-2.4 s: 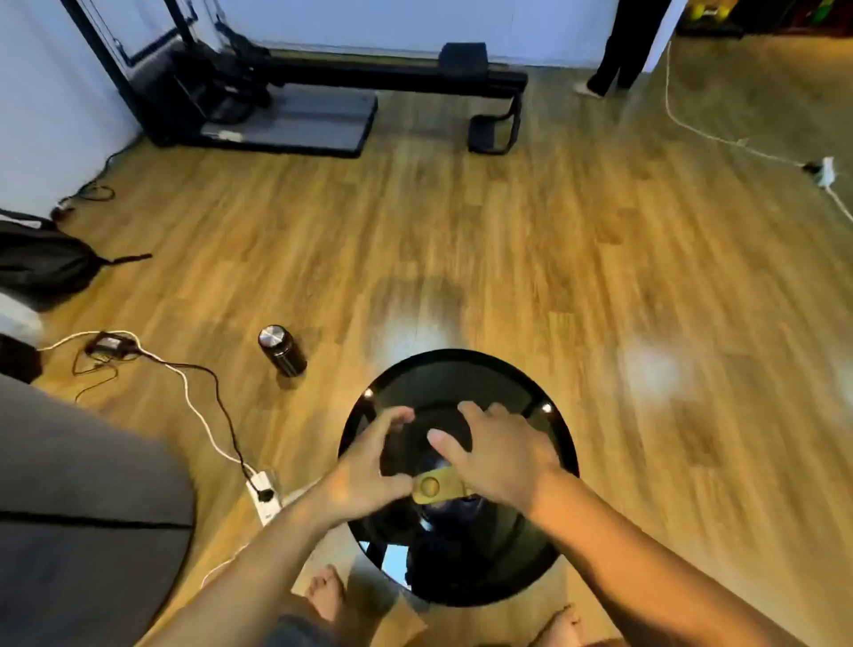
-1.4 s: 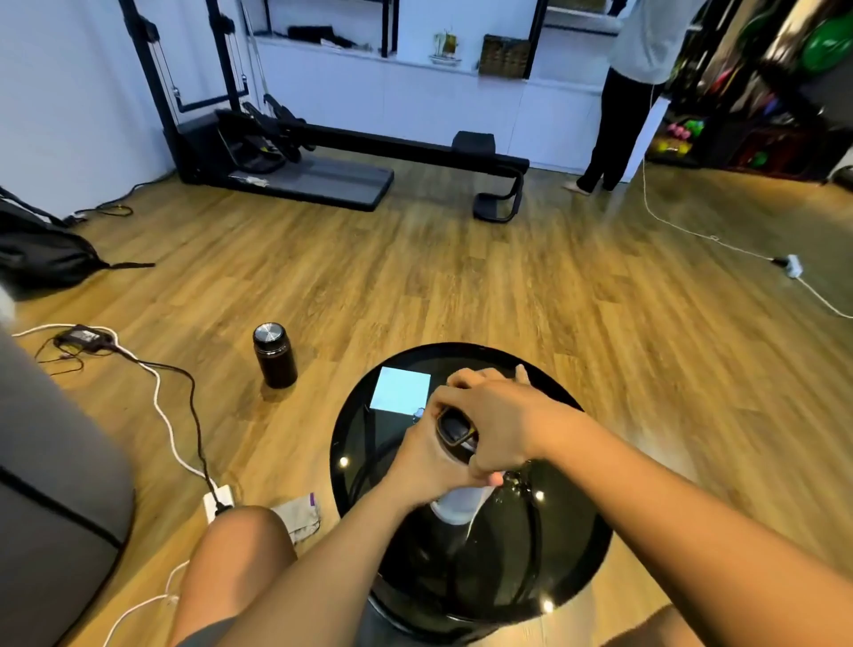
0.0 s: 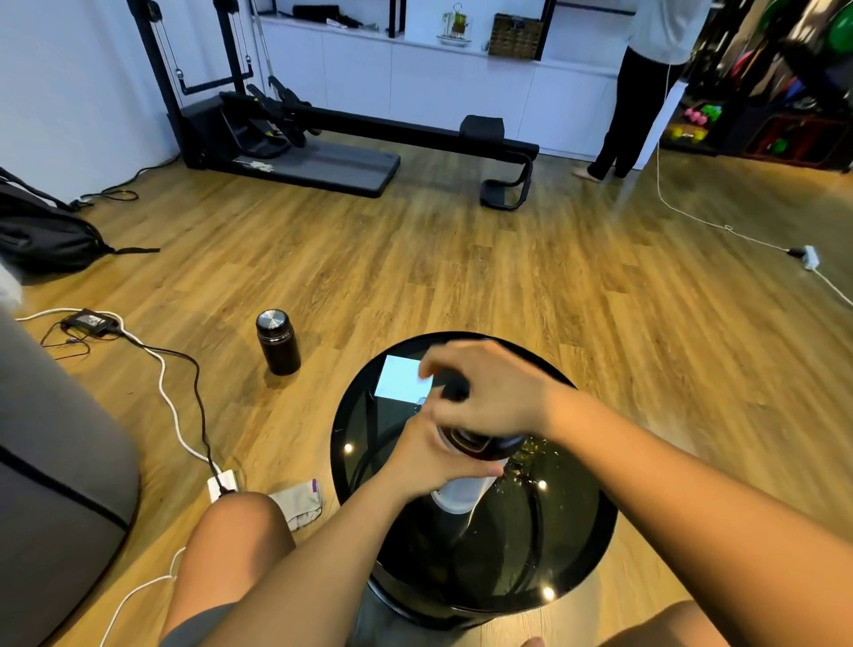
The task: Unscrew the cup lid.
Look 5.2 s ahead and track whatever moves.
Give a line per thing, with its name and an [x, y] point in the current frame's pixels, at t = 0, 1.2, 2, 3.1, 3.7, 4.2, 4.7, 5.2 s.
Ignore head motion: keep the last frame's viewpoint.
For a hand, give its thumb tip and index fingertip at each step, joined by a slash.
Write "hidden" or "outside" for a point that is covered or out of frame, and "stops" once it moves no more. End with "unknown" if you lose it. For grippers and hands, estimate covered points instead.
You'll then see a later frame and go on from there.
right hand: [424, 412]/[420, 390] [428, 392]/[427, 384] [427, 388]/[428, 388] [449, 420]/[444, 403] [436, 394]/[429, 376] [432, 366]/[449, 371] [435, 374]/[455, 361] [438, 371]/[456, 355]

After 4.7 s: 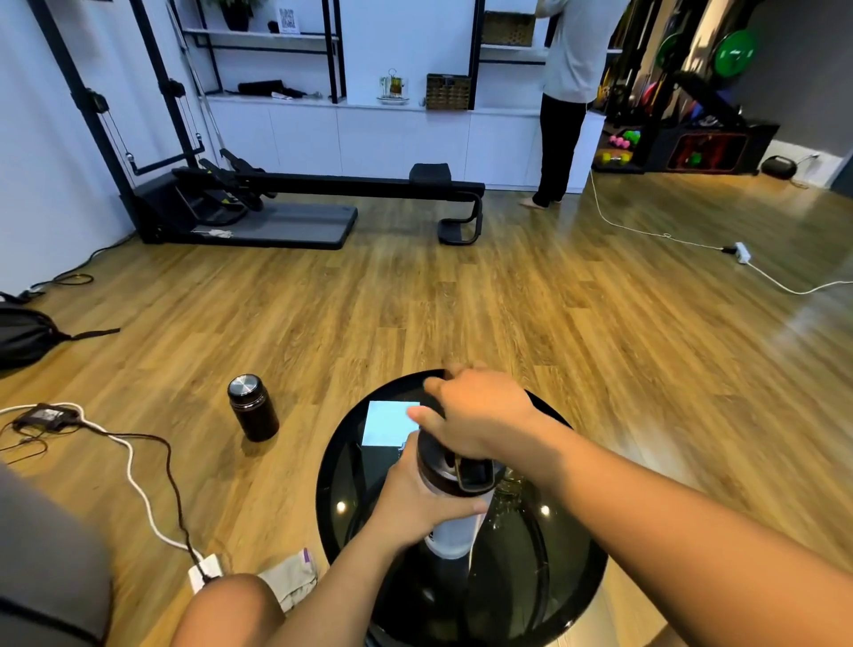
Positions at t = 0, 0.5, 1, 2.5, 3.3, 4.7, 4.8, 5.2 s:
right hand: [407, 421]/[426, 404] [409, 417]/[427, 397] [408, 445]/[428, 419] [380, 441]/[393, 439] [399, 444]/[409, 444] [383, 421]/[387, 409] [402, 418]/[421, 395] [401, 415]/[410, 395]

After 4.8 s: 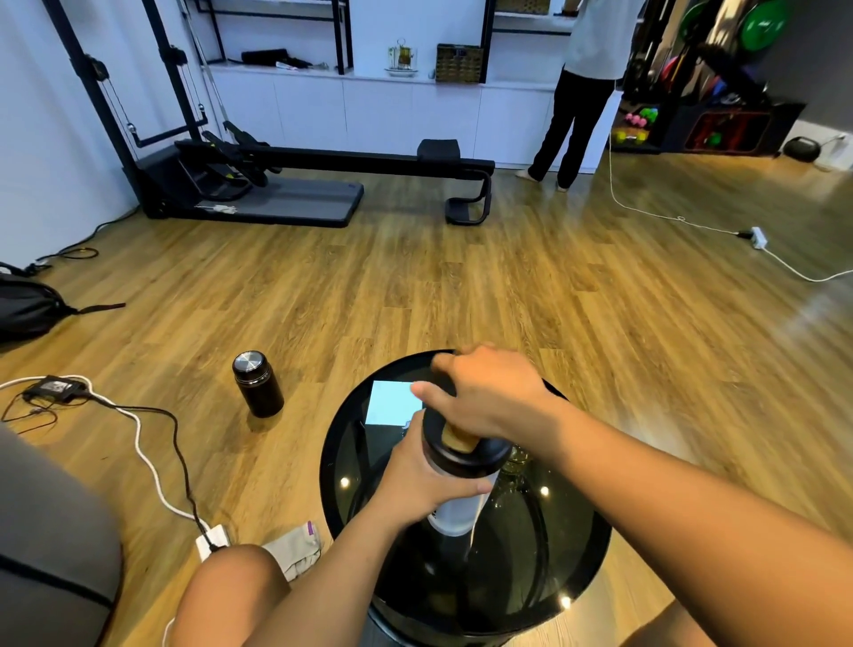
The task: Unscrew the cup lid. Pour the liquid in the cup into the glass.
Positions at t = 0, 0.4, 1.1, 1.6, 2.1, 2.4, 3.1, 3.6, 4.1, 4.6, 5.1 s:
translucent white shaker cup: [458, 492] [458, 493] [458, 490] [464, 463] [469, 460] [465, 446] [447, 428] [442, 422] [437, 418] stops
black shaker lid with gold cap: [467, 435] [468, 435] [465, 431] [602, 448] [591, 503] [584, 508] [575, 508] [575, 507] [575, 508] [578, 508] [583, 507]
left hand: [489, 488]/[454, 419] [489, 488]/[454, 414] [492, 493]/[454, 411] [496, 501]/[444, 420] [495, 486]/[482, 397] [493, 476]/[493, 393] [476, 469]/[489, 394] [469, 464]/[489, 388] [465, 459]/[484, 379] stops
right hand: [407, 396]/[427, 373] [407, 393]/[416, 373] [448, 480]/[424, 384] [597, 442]/[589, 419] [604, 473]/[579, 475] [591, 476]/[575, 478] [581, 476]/[571, 475] [582, 476]/[570, 476] [583, 476]/[566, 475] [585, 476]/[570, 475] [588, 477]/[587, 474]

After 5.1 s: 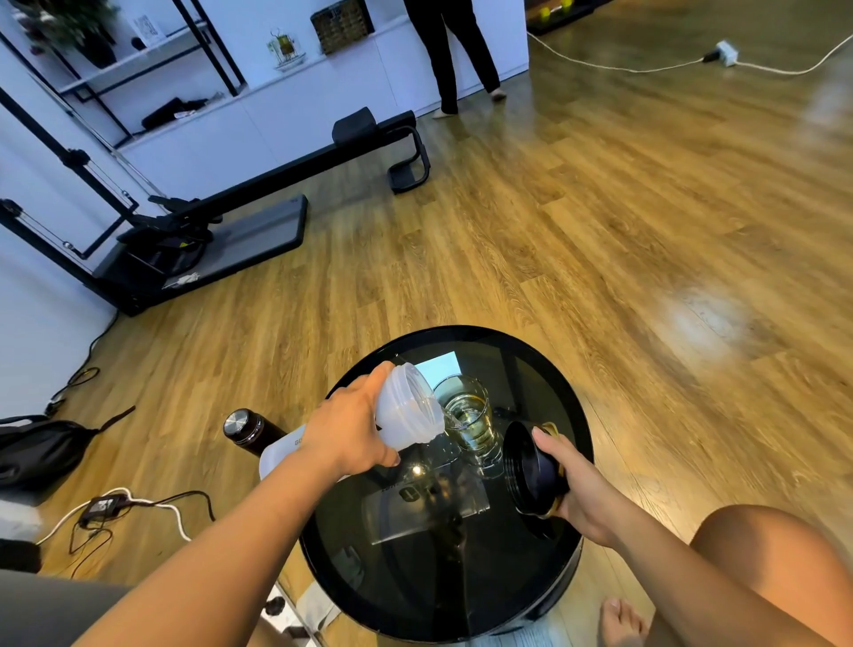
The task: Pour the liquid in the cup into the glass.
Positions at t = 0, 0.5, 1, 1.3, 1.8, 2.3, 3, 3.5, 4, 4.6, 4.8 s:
translucent white shaker cup: [353, 434] [351, 432] [349, 429] [350, 426] [349, 425] [346, 423] [345, 421] [344, 419] [341, 413] [338, 397] [338, 383]
left hand: [397, 465]/[397, 371] [395, 463]/[397, 372] [393, 461]/[395, 373] [393, 459]/[395, 371] [391, 459]/[394, 367] [388, 456]/[392, 363] [387, 450]/[392, 358] [387, 448]/[393, 357] [384, 444]/[392, 352] [382, 423]/[401, 331] [385, 405]/[409, 322]

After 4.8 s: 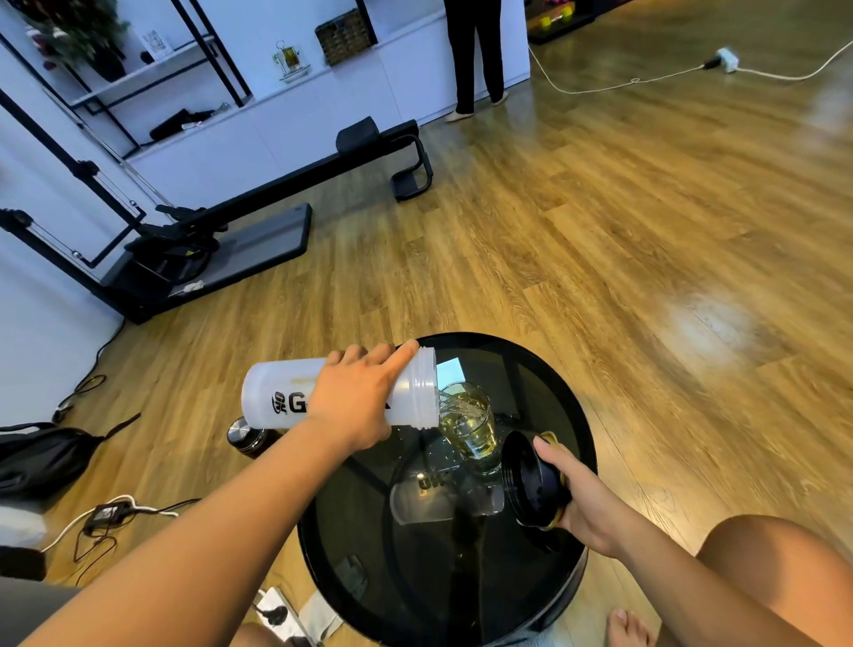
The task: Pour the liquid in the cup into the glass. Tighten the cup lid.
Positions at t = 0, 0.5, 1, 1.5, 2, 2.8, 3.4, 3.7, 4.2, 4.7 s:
translucent white shaker cup: [340, 391] [351, 358] [358, 371] [352, 401] [372, 473] [374, 483] [368, 492] [366, 505] [375, 512] [373, 521]
black shaker lid with gold cap: [534, 479] [534, 478] [532, 479] [531, 479] [531, 493] [532, 500] [328, 443] [326, 470] [316, 481] [322, 484]
left hand: [386, 413]/[410, 330] [368, 409]/[422, 343] [370, 435]/[425, 362] [399, 430]/[395, 346] [408, 483]/[329, 442] [414, 506]/[338, 457] [411, 504]/[334, 458] [405, 507]/[339, 455] [407, 512]/[347, 454] [407, 513]/[350, 452]
right hand: [532, 447]/[523, 443] [532, 445]/[518, 444] [529, 445]/[514, 449] [534, 440]/[512, 453] [541, 457]/[513, 471] [544, 462]/[520, 479] [321, 513]/[323, 428] [325, 543]/[314, 453] [322, 542]/[293, 458] [322, 543]/[290, 450]

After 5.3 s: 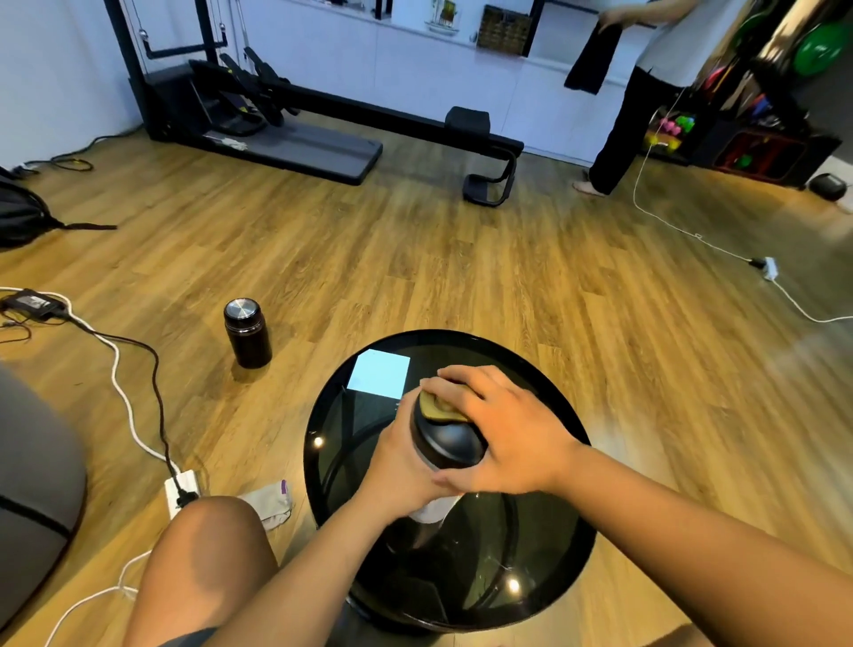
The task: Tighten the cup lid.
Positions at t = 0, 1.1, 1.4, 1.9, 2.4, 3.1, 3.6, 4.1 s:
left hand: [475, 480]/[438, 390] [485, 477]/[441, 406] [481, 470]/[438, 394] [483, 473]/[444, 410] [482, 476]/[431, 403] [481, 478]/[425, 395] [482, 480]/[442, 416] [486, 479]/[435, 411]
right hand: [434, 475]/[424, 378] [442, 404]/[494, 403] [421, 441]/[441, 372] [410, 402]/[432, 383] [420, 429]/[455, 356] [426, 445]/[434, 365] [426, 436]/[436, 361] [417, 419]/[423, 364]

